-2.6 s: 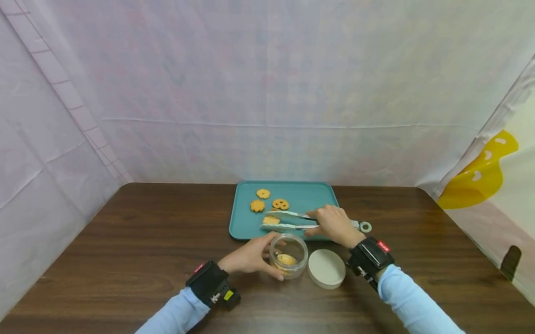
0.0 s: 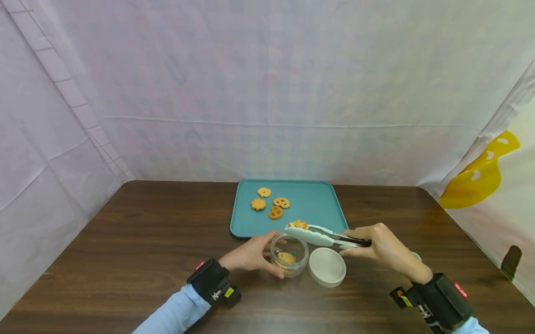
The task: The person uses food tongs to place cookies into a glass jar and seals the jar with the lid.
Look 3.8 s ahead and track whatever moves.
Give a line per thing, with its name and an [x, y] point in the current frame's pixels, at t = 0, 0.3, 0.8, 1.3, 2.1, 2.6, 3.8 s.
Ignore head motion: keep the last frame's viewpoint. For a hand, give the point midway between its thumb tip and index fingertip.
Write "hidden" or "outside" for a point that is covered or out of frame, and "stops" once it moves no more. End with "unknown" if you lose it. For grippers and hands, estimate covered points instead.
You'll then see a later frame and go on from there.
metal food tongs with mint tips: [345, 241] [343, 244] [343, 245] [341, 245] [337, 248] [337, 249] [332, 231]
flower-shaped cookie: [298, 225] [296, 229] [295, 231] [300, 235] [298, 240] [299, 243] [293, 247]
right hand: [340, 243] [337, 245] [336, 247] [335, 247] [332, 248] [330, 249] [326, 233]

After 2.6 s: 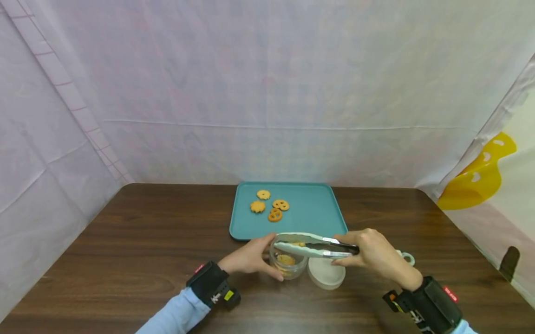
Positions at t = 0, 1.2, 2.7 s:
metal food tongs with mint tips: [335, 250] [331, 232] [315, 218]
right hand: [329, 249] [325, 234] [308, 220]

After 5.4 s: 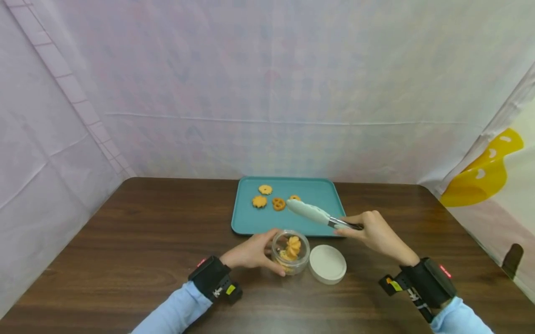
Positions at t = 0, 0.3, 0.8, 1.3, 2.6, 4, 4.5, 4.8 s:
metal food tongs with mint tips: [340, 224] [344, 230] [344, 241] [339, 245] [336, 245] [341, 239] [344, 215] [338, 211]
right hand: [334, 226] [338, 232] [336, 243] [331, 248] [329, 248] [335, 239] [337, 217] [332, 214]

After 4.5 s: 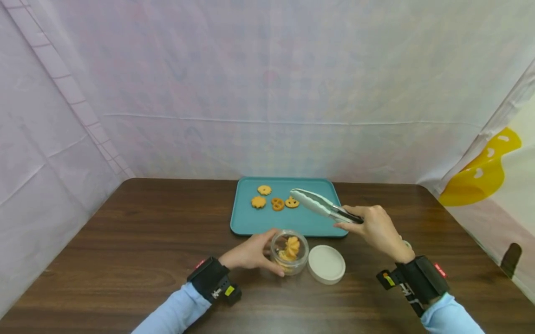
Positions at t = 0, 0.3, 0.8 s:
metal food tongs with mint tips: [343, 215] [337, 211] [329, 212]
right hand: [336, 217] [331, 214] [324, 212]

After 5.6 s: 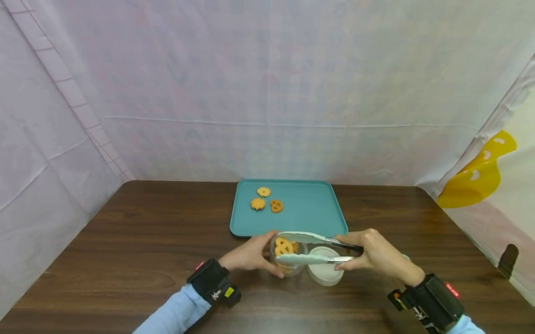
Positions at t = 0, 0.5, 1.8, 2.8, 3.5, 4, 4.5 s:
metal food tongs with mint tips: [338, 251] [338, 251] [327, 218] [313, 216] [308, 213] [311, 213] [320, 216]
right hand: [333, 251] [332, 251] [320, 220] [304, 220] [302, 220] [305, 216] [315, 217]

